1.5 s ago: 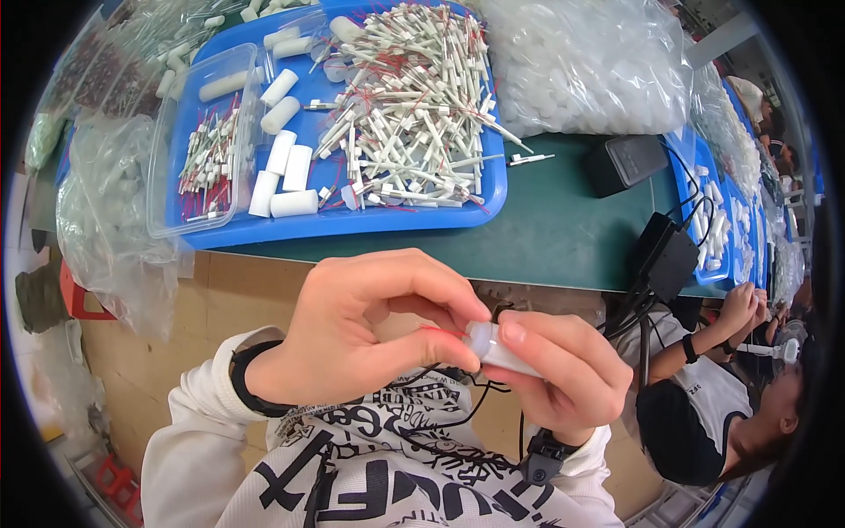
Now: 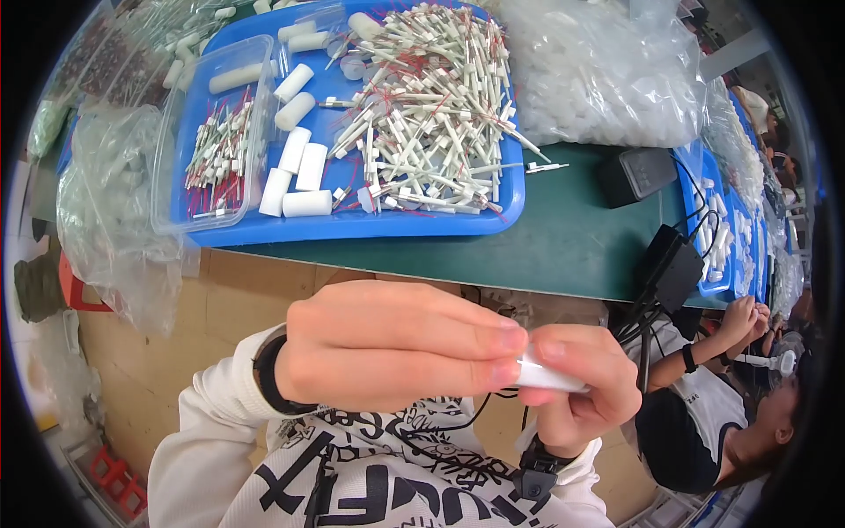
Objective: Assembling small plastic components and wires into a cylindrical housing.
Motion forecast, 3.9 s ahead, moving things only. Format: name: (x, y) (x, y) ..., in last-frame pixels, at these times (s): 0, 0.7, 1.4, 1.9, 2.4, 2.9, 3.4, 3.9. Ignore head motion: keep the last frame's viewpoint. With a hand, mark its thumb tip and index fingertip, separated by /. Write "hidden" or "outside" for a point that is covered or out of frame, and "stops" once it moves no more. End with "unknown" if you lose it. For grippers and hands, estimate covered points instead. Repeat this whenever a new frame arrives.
white cylindrical housing with translucent cap and red wire: (544, 372) (546, 370) (529, 378) (520, 382) (507, 363) (500, 359) (466, 320) (472, 327)
left hand: (478, 375)/(483, 374) (498, 386)/(503, 369) (478, 384)/(486, 374) (473, 400)/(476, 380) (459, 380)/(461, 341) (441, 369)/(447, 350) (422, 333)/(418, 277) (348, 268)/(350, 240)
right hand: (500, 381)/(538, 345) (508, 369)/(549, 359) (485, 383)/(516, 362) (491, 381)/(498, 372) (473, 394)/(515, 340) (462, 372)/(479, 352) (484, 312)/(424, 275) (490, 283)/(475, 361)

